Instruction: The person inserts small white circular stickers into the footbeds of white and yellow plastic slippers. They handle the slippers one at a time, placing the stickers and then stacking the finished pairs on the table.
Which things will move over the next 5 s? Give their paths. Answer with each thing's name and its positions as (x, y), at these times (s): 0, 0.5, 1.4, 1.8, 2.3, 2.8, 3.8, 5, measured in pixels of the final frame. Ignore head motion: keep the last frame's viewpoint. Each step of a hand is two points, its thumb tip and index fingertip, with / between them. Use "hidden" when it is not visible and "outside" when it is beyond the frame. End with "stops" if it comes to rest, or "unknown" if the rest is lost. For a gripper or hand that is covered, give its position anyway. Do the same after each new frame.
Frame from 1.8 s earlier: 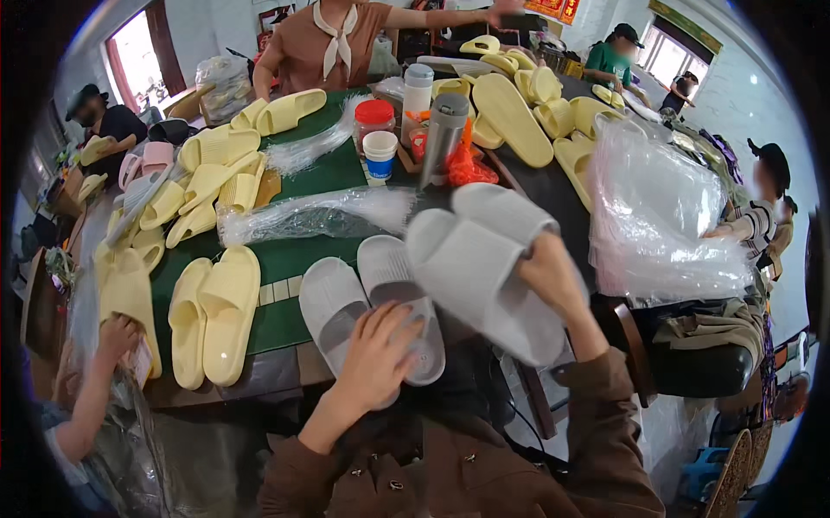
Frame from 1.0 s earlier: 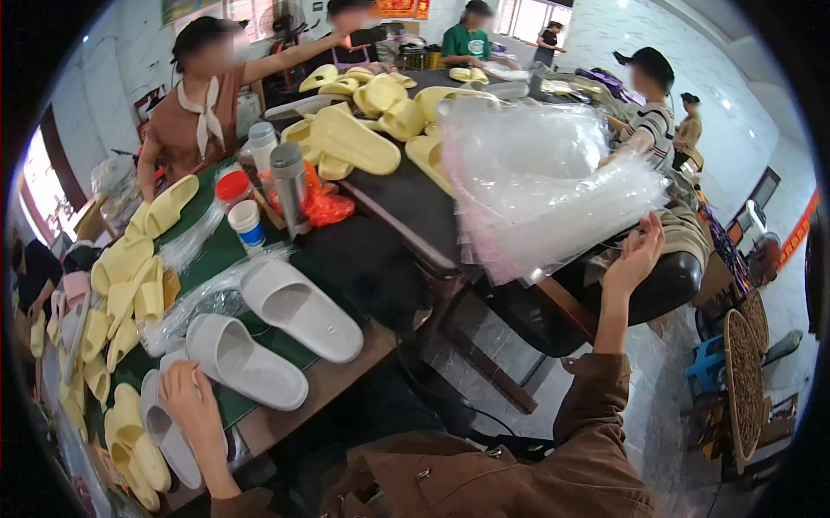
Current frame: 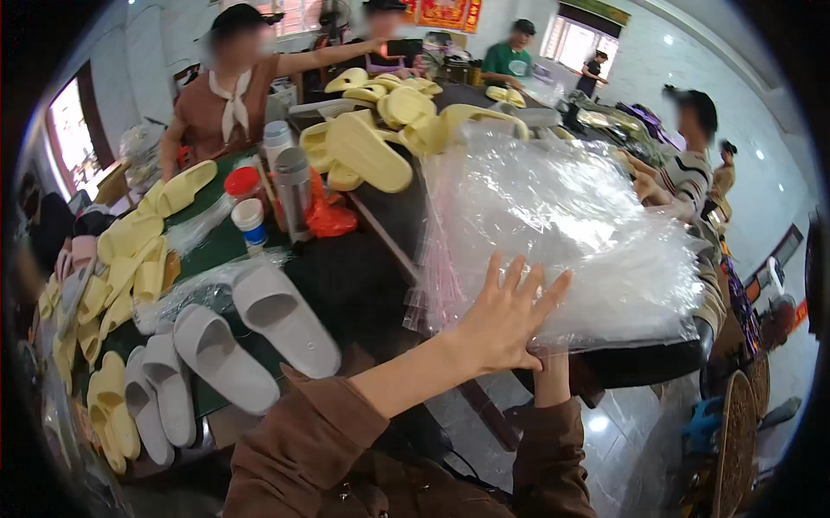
grey slipper: (224, 360) (224, 360) (224, 360) (224, 360) (224, 360) (224, 362) (233, 379) (226, 380)
stack of clear plastic bags: (558, 240) (278, 273) (74, 415) (71, 413) stops
left hand: (533, 359)/(563, 269) (267, 385)/(266, 336) (114, 444)/(93, 427) (110, 450)/(81, 423) (156, 392)/(141, 363) (213, 377)/(187, 343) (218, 383)/(202, 350) (219, 382)/(203, 351)
right hand: (557, 275)/(546, 263) (369, 280)/(347, 263) (113, 414)/(115, 420) (128, 395)/(120, 385) (223, 292)/(213, 286) (297, 274)/(288, 257) (296, 322)/(292, 298) (287, 277)/(284, 275)

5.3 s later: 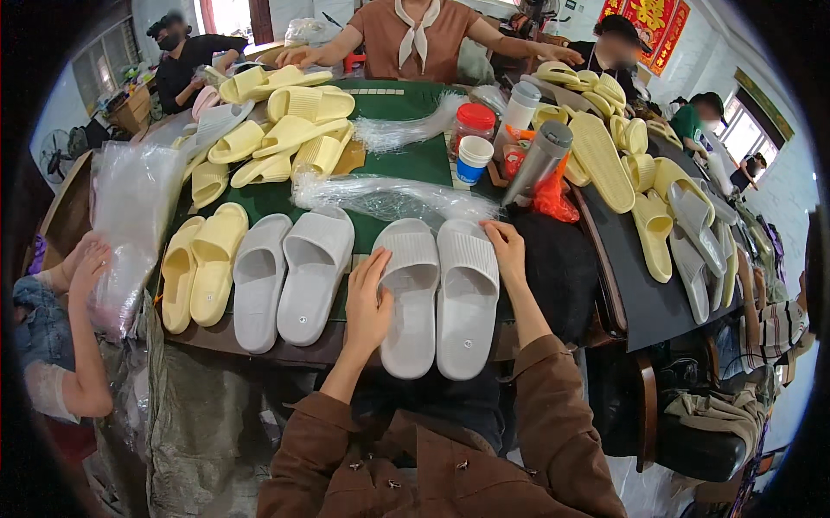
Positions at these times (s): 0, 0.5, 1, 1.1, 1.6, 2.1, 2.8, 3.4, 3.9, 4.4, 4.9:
thin clear plastic tie: hidden hidden (444, 257) (434, 284) (434, 390) (436, 335) (442, 321) hidden hidden hidden hidden
left hand: (383, 291)/(388, 253) (384, 290)/(387, 254) (401, 297)/(406, 270) (400, 283)/(410, 258) (391, 338)/(411, 344) (419, 373)/(436, 382) (411, 337)/(421, 332) (424, 307)/(404, 273) (446, 314)/(416, 263) (445, 289)/(425, 271) (448, 284)/(428, 274)
right hand: (489, 227)/(484, 224) (491, 226)/(487, 222) (478, 249)/(479, 242) (453, 299)/(451, 291) (475, 324)/(468, 331) (458, 293)/(446, 297) (457, 303)/(448, 298) (456, 301)/(459, 276) (454, 276)/(451, 275) (454, 279)/(453, 284) (465, 218)/(465, 215)

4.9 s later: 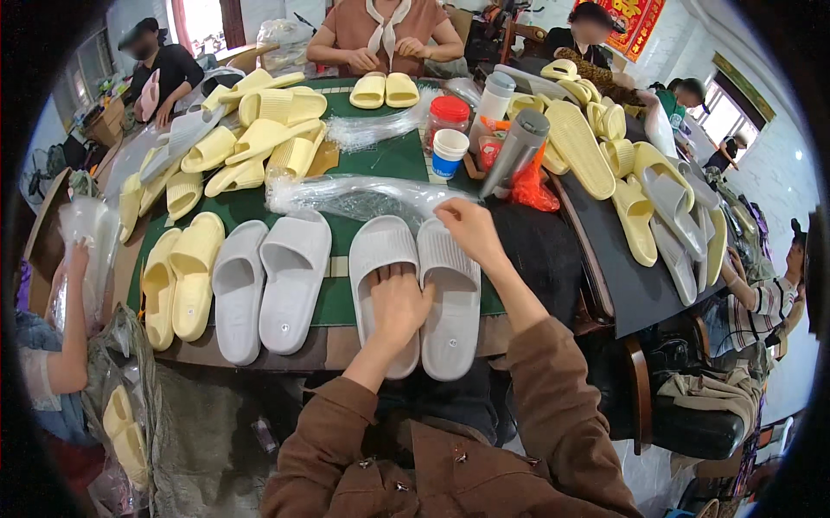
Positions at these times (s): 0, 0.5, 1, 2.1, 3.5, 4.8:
grey slipper: (385, 282) (385, 283) (383, 282) (389, 310) stops
left hand: (427, 281)/(406, 273) (429, 284)/(408, 275) (428, 284)/(407, 275) (406, 224)/(403, 215) (402, 220)/(402, 222) (399, 224)/(398, 224)
right hand: (440, 213)/(439, 210) (414, 210)/(416, 212) (401, 213)/(401, 212) (416, 209)/(413, 206) (413, 217)/(409, 214) (409, 224)/(403, 217)

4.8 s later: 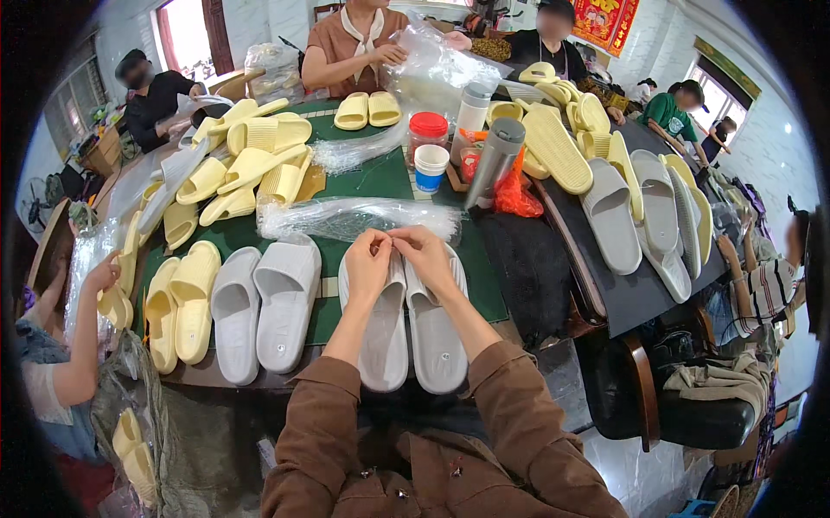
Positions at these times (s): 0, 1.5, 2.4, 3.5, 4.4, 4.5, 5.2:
grey slipper: (383, 328) (383, 328) (383, 328) (383, 328) (372, 304) (373, 306) (152, 287)
grey slipper: (438, 324) (438, 324) (438, 324) (438, 324) (442, 310) (444, 310) (213, 275)
grey ribbed slipper: (612, 216) (612, 216) (613, 216) (604, 275) (596, 294) stops
grey ribbed slipper: (656, 203) (656, 203) (656, 203) (636, 244) (596, 240) stops
left hand: (388, 240)/(388, 240) (386, 244)/(387, 232) (381, 242)/(386, 226) (380, 245)/(390, 237) (435, 317)/(423, 297) (435, 315)/(423, 295) (186, 282)/(182, 270)
right hand: (398, 240)/(393, 233) (413, 221)/(406, 223) (640, 218)/(640, 218) (640, 261)/(637, 249) (621, 274)/(618, 259) stops

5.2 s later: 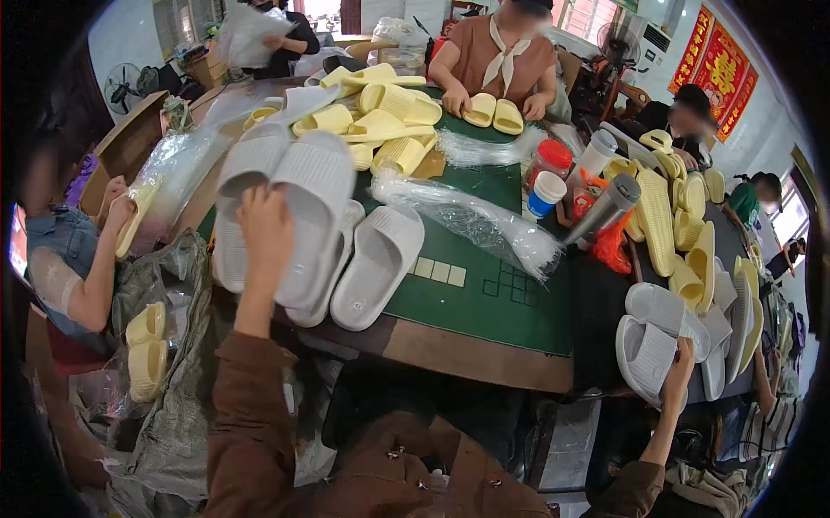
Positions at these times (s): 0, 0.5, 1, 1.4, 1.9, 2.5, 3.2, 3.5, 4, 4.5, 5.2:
grey slipper: (244, 201) (217, 218) (227, 217) (227, 217) (227, 217) (227, 217) (227, 217) (227, 217) (227, 217) hidden hidden
grey slipper: (311, 214) (269, 225) (276, 229) (276, 229) (276, 229) (276, 229) (276, 229) (276, 229) (276, 229) hidden hidden
grey ribbed slipper: (648, 363) (634, 363) (510, 329) (462, 307) (450, 309) (453, 312) (468, 305) (468, 305) (468, 305) (468, 305) (454, 301)
grey ribbed slipper: (667, 315) (660, 317) (543, 285) (508, 274) (509, 302) (511, 318) (511, 318) (511, 318) (511, 318) (508, 313) (502, 310)
thin clear plastic tie: hidden hidden hidden hidden hidden hidden (478, 351) (459, 356) (471, 352) hidden hidden
left hand: (282, 209)/(282, 197) (242, 218)/(241, 200) (331, 242)/(324, 212) (424, 301)/(426, 263) (421, 308)/(445, 272) (434, 307)/(450, 276) (468, 311)/(487, 304) (412, 278)/(412, 252) (434, 356)/(443, 346) (449, 339)/(450, 333) (486, 331)/(469, 298)
right hand: (671, 350)/(675, 341) (664, 353)/(667, 347) (545, 320)/(549, 309) (501, 301)/(500, 282) (526, 320)/(542, 298) (571, 339)/(572, 319) (491, 403)/(474, 402) (514, 418)/(500, 417) (518, 346)/(511, 338) (490, 321)/(504, 297) (487, 299)/(488, 305)

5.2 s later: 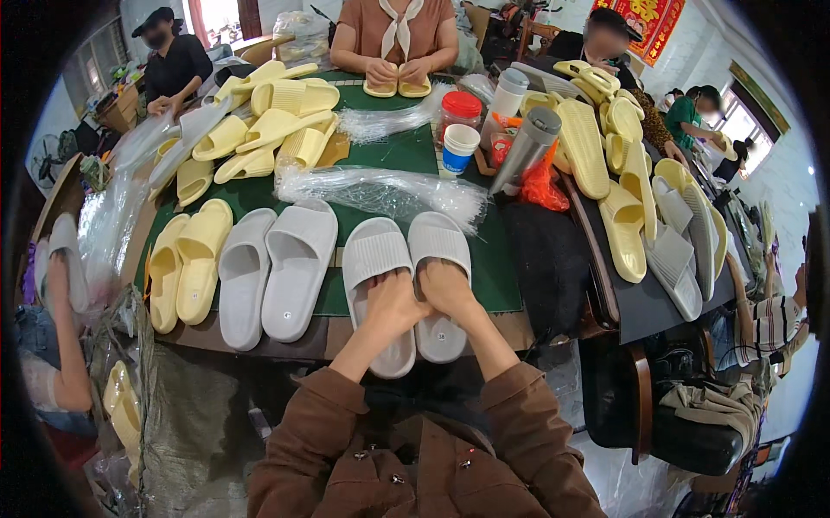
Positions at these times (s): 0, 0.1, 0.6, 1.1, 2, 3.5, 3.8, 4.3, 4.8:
grey ribbed slipper: (379, 285) (381, 286) (380, 283) (381, 282) (380, 283) (384, 309) stops
grey ribbed slipper: (441, 278) (441, 280) (442, 278) (440, 298) stops
left hand: (429, 304)/(403, 275) (430, 298)/(407, 277) (424, 281)/(406, 277) (428, 279)/(409, 278) (429, 278)/(405, 270) (407, 222)/(404, 216) (399, 216)/(400, 211) stops
right hand: (423, 270)/(427, 275) (423, 272)/(427, 275) (425, 273)/(428, 270) (452, 221)/(450, 219) (398, 225)/(399, 221) (415, 212)/(412, 207) stops

